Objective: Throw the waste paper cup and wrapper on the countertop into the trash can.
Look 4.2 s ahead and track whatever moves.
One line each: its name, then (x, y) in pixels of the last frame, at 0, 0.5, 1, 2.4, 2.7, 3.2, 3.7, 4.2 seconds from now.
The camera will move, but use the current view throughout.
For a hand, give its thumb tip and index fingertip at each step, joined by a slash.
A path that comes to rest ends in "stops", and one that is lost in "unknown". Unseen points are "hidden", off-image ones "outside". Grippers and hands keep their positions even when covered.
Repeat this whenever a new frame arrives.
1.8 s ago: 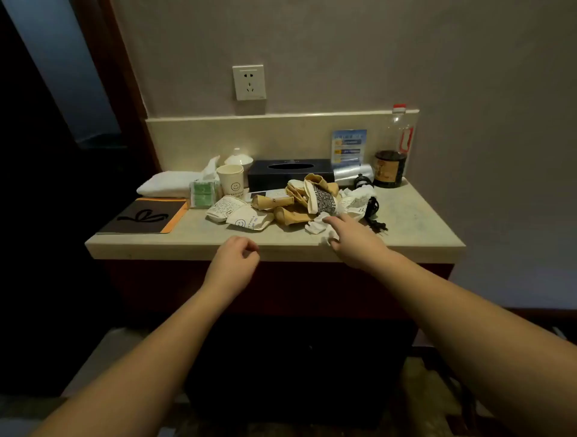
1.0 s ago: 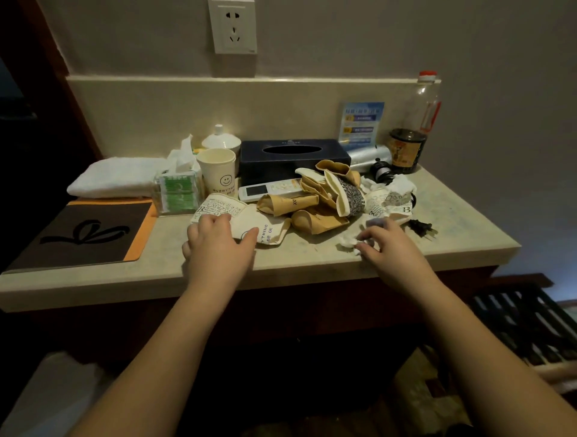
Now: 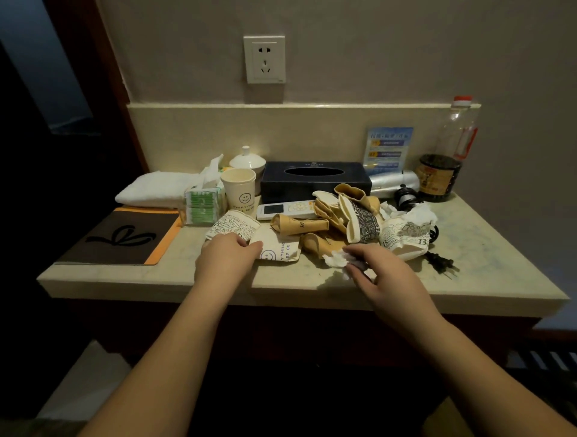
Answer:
flattened white smiley paper cup: (276, 244) (274, 245) (268, 258) (237, 235) (211, 204) (255, 286) (422, 384) outside
flattened white text-printed paper cup: (233, 226) (233, 226) (233, 226) (232, 214) (206, 183) hidden hidden hidden
small crumpled white tissue: (342, 259) (309, 239) (293, 219) (273, 213) (281, 163) (358, 316) outside outside
crushed brown paper cup: (298, 224) (298, 224) (286, 229) (274, 224) (270, 179) (332, 272) (508, 412) outside
left hand: (259, 239)/(250, 249) (254, 236)/(253, 245) (239, 250)/(241, 255) (242, 225)/(218, 225) (209, 197)/(203, 193) (248, 285)/(257, 264) (420, 383)/(410, 355) outside
right hand: (345, 266)/(337, 241) (312, 244)/(303, 225) (297, 224)/(282, 209) (280, 225)/(270, 215) (274, 186)/(273, 167) (346, 284)/(347, 261) (526, 429)/(528, 407) outside

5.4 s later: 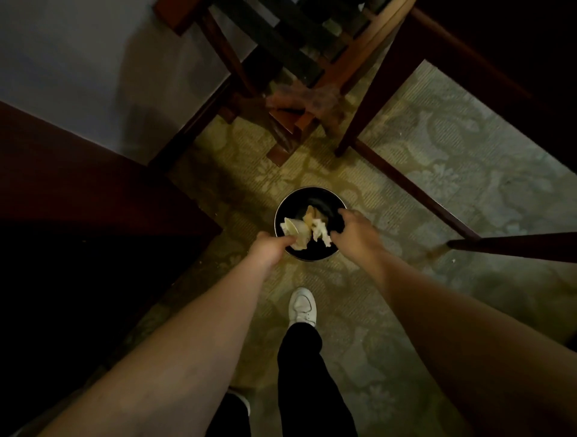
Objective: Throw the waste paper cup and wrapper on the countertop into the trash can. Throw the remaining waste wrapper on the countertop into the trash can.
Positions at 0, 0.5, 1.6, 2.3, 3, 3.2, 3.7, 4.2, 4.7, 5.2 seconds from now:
flattened white smiley paper cup: (296, 232) (299, 218) stops
crushed brown paper cup: (312, 217) (312, 239) stops
left hand: (296, 234)/(270, 233) (239, 236)/(228, 221) unknown
right hand: (332, 229)/(341, 207) (314, 232)/(310, 209) unknown

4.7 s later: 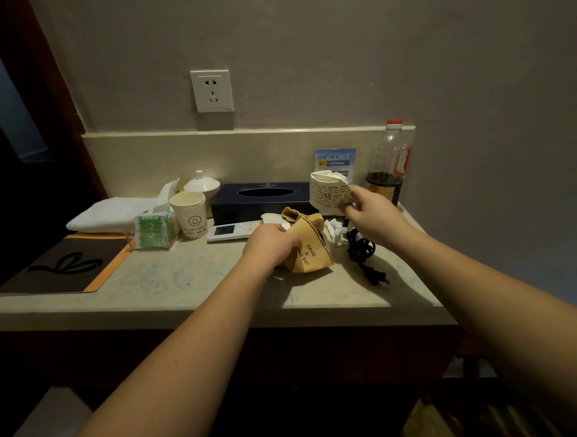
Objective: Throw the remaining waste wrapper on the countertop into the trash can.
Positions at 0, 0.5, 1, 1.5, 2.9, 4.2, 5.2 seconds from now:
crushed brown paper cup: (307, 248) (277, 238) (250, 248) (247, 248) outside outside hidden
black-and-white patterned paper cup: (299, 235) (296, 229) (264, 232) (262, 234) outside outside hidden
crushed white paper cup with printed lettering: (330, 190) (312, 191) (293, 208) (295, 201) outside outside hidden
crushed brown paper cup: (305, 217) (305, 217) (296, 221) (296, 217) outside outside hidden
left hand: (298, 238)/(291, 234) (268, 229)/(268, 228) (236, 240)/(237, 241) (234, 239)/(234, 239) outside outside outside
right hand: (342, 203)/(337, 183) (330, 202)/(319, 189) (300, 232)/(300, 204) (303, 223)/(306, 214) outside outside outside

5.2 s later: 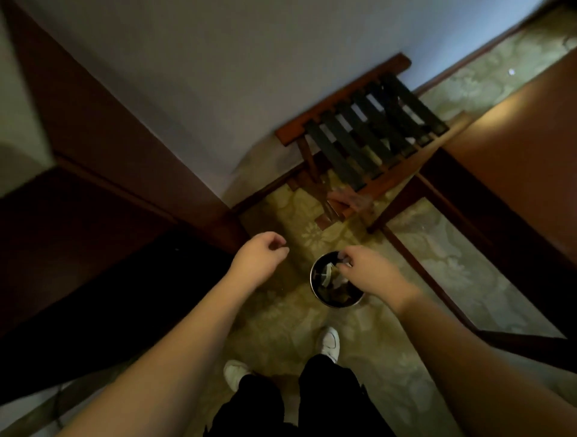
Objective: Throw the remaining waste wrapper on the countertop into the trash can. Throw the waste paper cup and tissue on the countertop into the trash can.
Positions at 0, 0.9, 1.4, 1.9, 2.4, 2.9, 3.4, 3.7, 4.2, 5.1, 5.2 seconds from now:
left hand: (290, 244)/(288, 240) outside outside outside outside outside outside outside outside outside outside
right hand: (338, 260)/(337, 254) outside outside outside outside outside outside outside outside outside outside

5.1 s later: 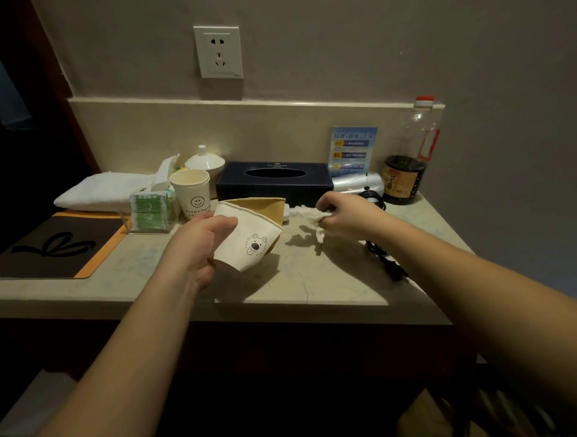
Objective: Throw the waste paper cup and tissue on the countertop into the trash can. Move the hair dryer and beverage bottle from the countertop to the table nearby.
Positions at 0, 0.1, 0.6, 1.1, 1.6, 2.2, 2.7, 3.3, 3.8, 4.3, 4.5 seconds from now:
white paper cup with bear drawing: (247, 237) (259, 237) (470, 302) outside outside outside outside hidden hidden hidden hidden
flattened brown paper cup: (265, 210) (284, 209) outside outside outside outside outside outside outside hidden hidden
wad of crumpled white tissues: (311, 219) (332, 208) (535, 284) outside outside outside outside outside outside hidden hidden
left hand: (238, 222)/(232, 210) (250, 222)/(244, 209) (460, 280)/(451, 263) outside/(567, 401) outside outside outside outside outside (511, 375)/(505, 371) (453, 307)/(454, 310)
right hand: (317, 218)/(313, 206) (333, 211)/(332, 196) outside outside outside outside outside outside outside (555, 389)/(534, 378) (512, 319)/(490, 305)

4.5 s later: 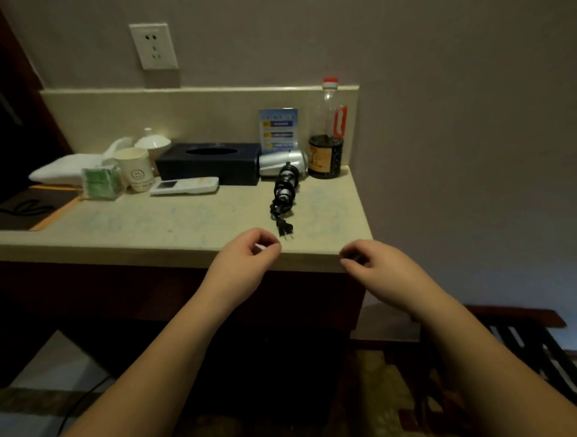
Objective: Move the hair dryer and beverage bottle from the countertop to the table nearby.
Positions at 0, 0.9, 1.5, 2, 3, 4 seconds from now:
silver hair dryer with black cord: (283, 164) (283, 164) (283, 164) (291, 156) outside outside
red-capped bottle of dark drink: (327, 131) (327, 133) (332, 137) (341, 124) outside hidden
left hand: (280, 242)/(283, 245) (291, 177)/(280, 184) (292, 181)/(285, 184) (297, 171)/(289, 176) outside outside
right hand: (341, 257)/(336, 249) (328, 128)/(343, 119) (330, 120)/(333, 124) (340, 106)/(340, 106) outside unknown

